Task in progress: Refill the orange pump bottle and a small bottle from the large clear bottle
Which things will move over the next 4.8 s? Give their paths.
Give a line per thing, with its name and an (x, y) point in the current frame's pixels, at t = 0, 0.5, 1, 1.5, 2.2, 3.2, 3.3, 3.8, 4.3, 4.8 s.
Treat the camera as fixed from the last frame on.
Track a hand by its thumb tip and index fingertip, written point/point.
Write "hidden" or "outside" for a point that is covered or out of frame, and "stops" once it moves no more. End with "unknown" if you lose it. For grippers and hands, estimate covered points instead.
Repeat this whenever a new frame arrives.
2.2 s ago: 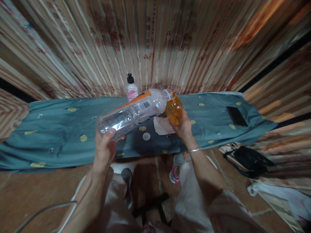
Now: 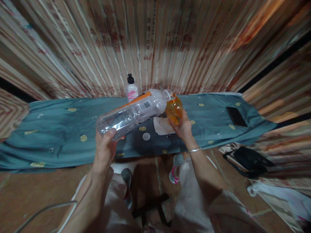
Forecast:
left hand: (117, 128)/(108, 110) (116, 128)/(108, 111) (117, 127)/(107, 109) (117, 127)/(109, 111) (115, 127)/(112, 115) (116, 128)/(112, 115) (116, 128)/(113, 117) (119, 131)/(110, 117) (122, 134)/(107, 117) (121, 134)/(110, 117)

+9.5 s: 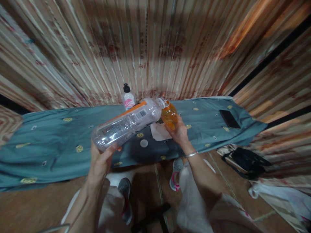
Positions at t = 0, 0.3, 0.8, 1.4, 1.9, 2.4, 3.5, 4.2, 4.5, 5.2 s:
right hand: (165, 124)/(172, 114) (165, 124)/(173, 114) (165, 124)/(172, 114) (165, 124)/(174, 113) (165, 125)/(177, 111) (164, 124)/(178, 111) (165, 124)/(174, 113) stops

